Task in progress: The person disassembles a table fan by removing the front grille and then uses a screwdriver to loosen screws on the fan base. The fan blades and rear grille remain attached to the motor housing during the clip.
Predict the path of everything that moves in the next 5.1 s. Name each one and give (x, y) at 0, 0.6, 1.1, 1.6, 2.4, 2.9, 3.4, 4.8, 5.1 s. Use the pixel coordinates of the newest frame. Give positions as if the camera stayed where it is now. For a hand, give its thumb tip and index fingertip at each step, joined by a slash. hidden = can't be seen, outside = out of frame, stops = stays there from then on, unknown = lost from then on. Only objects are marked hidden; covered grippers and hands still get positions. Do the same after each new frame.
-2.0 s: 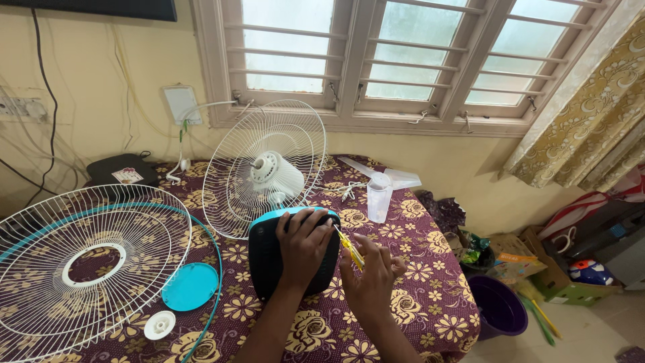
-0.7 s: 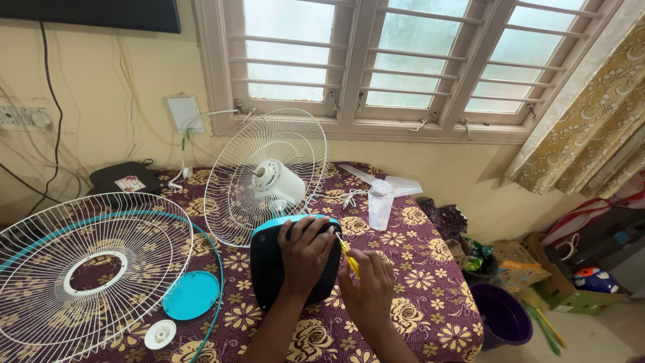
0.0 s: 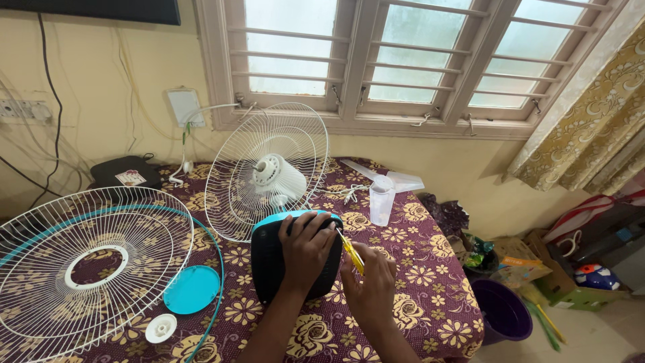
yellow-handled screwdriver: (352, 252) (351, 251) (349, 253) (352, 252) (353, 251) (354, 251) (355, 252) (372, 249) (375, 248)
right hand: (347, 259)/(357, 247) (347, 257)/(353, 245) (344, 258)/(348, 246) (348, 256)/(354, 248) (350, 256)/(357, 249) (352, 256)/(357, 249) (353, 256)/(359, 250) (382, 252)/(379, 251) (387, 251)/(383, 250)

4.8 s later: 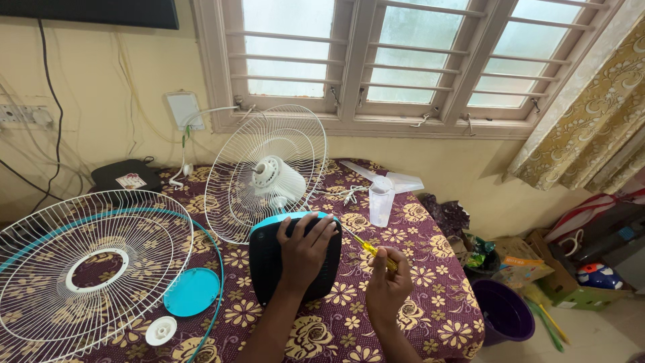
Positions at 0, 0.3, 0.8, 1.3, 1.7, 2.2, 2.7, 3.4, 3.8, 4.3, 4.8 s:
right hand: (381, 253)/(378, 252) (386, 252)/(381, 251) (385, 251)/(379, 251) (385, 252)/(380, 253) (384, 254)/(378, 254) (384, 253)/(379, 252) (388, 254)/(382, 254) (386, 255)/(382, 258) (396, 245)/(392, 254) (378, 251)/(374, 254) (355, 246)/(358, 249)

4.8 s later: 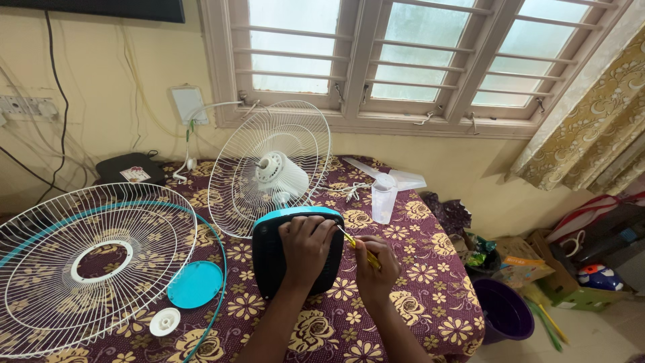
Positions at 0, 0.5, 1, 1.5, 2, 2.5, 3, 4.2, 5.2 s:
yellow-handled screwdriver: (361, 249) (358, 250) (358, 252) (356, 250) (351, 255) (352, 256) (349, 255) (377, 261) (365, 239)
right hand: (358, 242)/(360, 245) (355, 244)/(358, 248) (352, 246)/(357, 249) (349, 246)/(354, 247) (342, 253)/(349, 247) (343, 254)/(349, 247) (339, 253)/(346, 246) (366, 240)/(364, 249) (351, 227)/(348, 225)

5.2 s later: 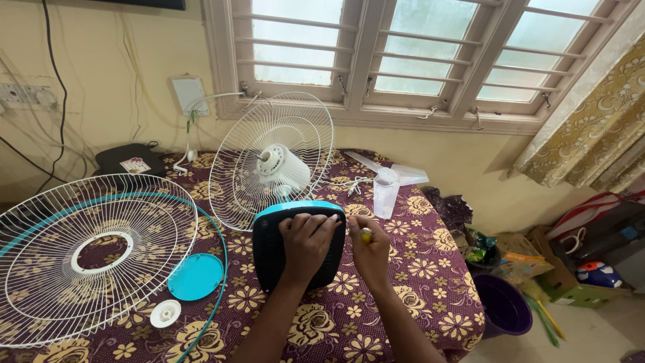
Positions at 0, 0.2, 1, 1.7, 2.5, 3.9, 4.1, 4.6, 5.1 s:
yellow-handled screwdriver: (366, 234) (385, 241) (374, 257) (358, 239) (353, 240) (355, 232) (354, 231) (351, 234) (350, 239)
right hand: (352, 221)/(349, 219) (374, 223)/(358, 227) (361, 231)/(356, 241) (342, 226)/(343, 219) (342, 229)/(339, 218) (340, 223)/(346, 218) (339, 223)/(344, 218) (336, 226)/(339, 220) (336, 229)/(338, 223)

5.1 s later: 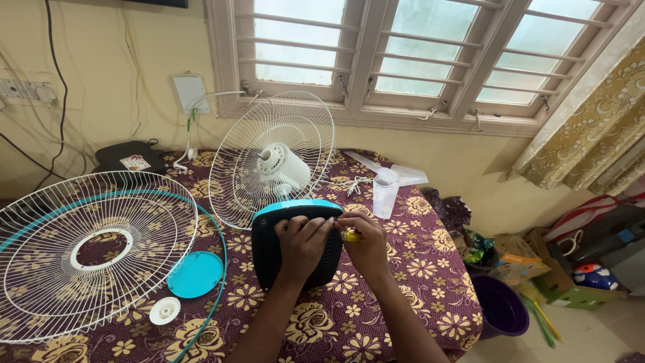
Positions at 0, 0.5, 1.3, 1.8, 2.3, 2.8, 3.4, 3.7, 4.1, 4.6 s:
yellow-handled screwdriver: (350, 236) (343, 241) (345, 266) (355, 272) (382, 269) (396, 247) (359, 235) stops
left hand: (330, 226)/(331, 219) (328, 227)/(328, 222) (329, 228)/(324, 226) (334, 238)/(334, 229) (370, 250)/(371, 242) (367, 262)/(366, 250) (364, 267)/(364, 261) stops
right hand: (336, 226)/(338, 221) (335, 227)/(335, 216) (339, 237)/(341, 228) (349, 241)/(352, 234) (375, 249)/(378, 240) (382, 238)/(379, 234) (356, 244)/(358, 238) (356, 245)/(359, 240) (357, 245)/(358, 242) (359, 243)/(357, 237)

